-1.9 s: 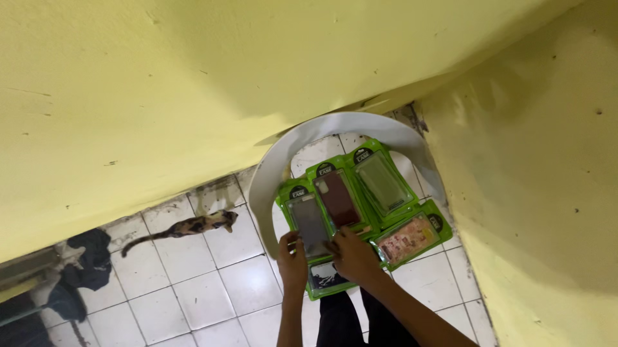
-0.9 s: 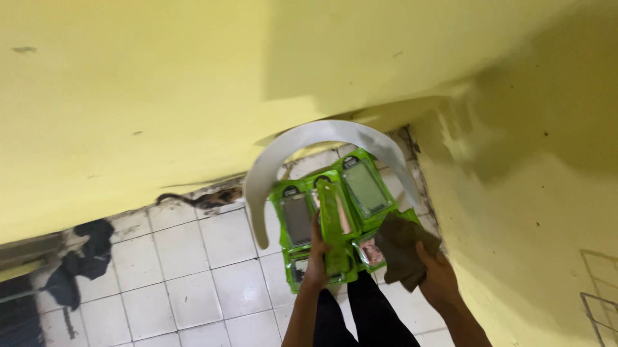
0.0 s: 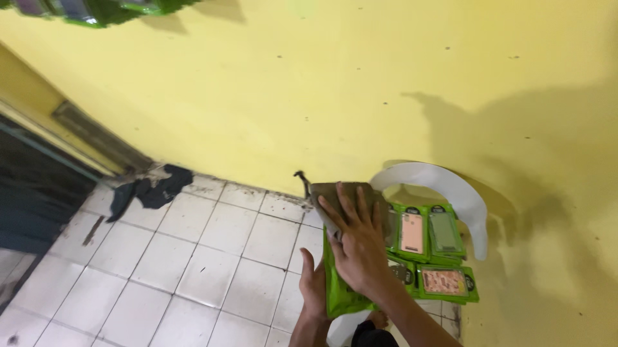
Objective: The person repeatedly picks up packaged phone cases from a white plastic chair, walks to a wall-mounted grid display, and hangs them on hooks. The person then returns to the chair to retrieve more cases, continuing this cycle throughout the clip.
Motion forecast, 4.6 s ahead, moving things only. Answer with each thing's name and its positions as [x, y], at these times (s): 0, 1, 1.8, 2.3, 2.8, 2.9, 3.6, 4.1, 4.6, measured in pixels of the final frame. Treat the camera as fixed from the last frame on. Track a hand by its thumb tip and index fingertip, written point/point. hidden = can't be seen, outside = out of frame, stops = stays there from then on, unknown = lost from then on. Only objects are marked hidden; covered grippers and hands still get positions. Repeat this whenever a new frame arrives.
maroon phone case in green packaging: [346, 265] [315, 242] [274, 257] [336, 250] [378, 251] [375, 247] [308, 307] outside [110, 324]
gray-brown wiping cloth: [350, 210] [383, 298] [307, 291] [398, 265] [400, 240] [402, 241] [393, 270] stops
left hand: [304, 250]/[341, 233] [303, 253]/[297, 224] [232, 273]/[265, 238] [314, 243]/[315, 235] [359, 237]/[364, 237] [357, 234]/[361, 233] [280, 312]/[285, 293] outside [70, 343]/[80, 325]
right hand: [328, 231]/[318, 200] [392, 267]/[387, 248] [281, 336]/[261, 304] [407, 250]/[406, 246] [406, 237]/[405, 235] [411, 236]/[412, 237] [306, 273]/[306, 276] outside [57, 317]/[60, 313]

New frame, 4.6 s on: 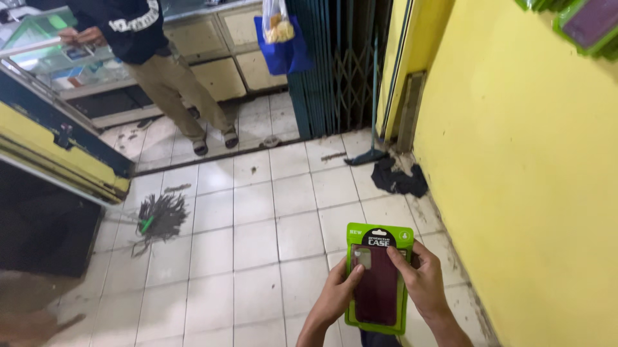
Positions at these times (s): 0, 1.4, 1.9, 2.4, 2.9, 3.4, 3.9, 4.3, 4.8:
maroon phone case in green packaging: [378, 280] [533, 5] outside outside hidden hidden hidden hidden hidden
left hand: [362, 268]/[367, 257] outside outside [459, 78]/[467, 75] [464, 189]/[469, 197] outside outside outside outside
right hand: [390, 254]/[387, 250] outside outside [464, 86]/[487, 75] [478, 269]/[489, 271] outside outside outside outside

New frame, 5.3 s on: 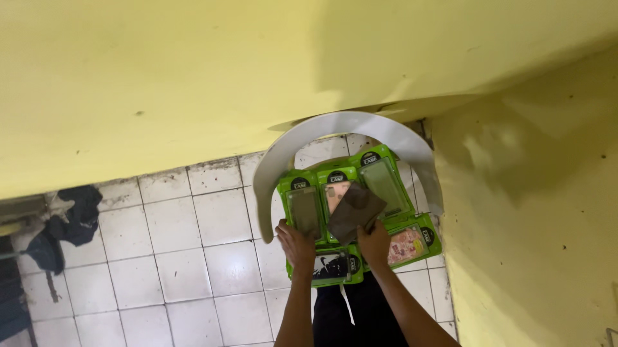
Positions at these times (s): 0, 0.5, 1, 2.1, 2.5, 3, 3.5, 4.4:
gray phone case in green packaging: [303, 209] [323, 269] [241, 316] [369, 319] outside outside [331, 306] [272, 292]
gray-brown wiping cloth: [355, 213] [352, 244] [259, 340] outside [401, 321] [355, 313] [376, 338] [304, 327]
left hand: [314, 233]/[284, 219] [311, 296]/[304, 252] [218, 317]/[252, 286] [332, 322]/[354, 284] [346, 334]/[378, 293] [296, 331]/[273, 290] [326, 293]/[294, 269] [261, 292]/[282, 268]
right hand: [358, 227]/[368, 224] [352, 278]/[355, 247] outside/[260, 335] outside outside/[376, 310] [354, 327]/[351, 323] [361, 320]/[359, 294] outside/[287, 327]

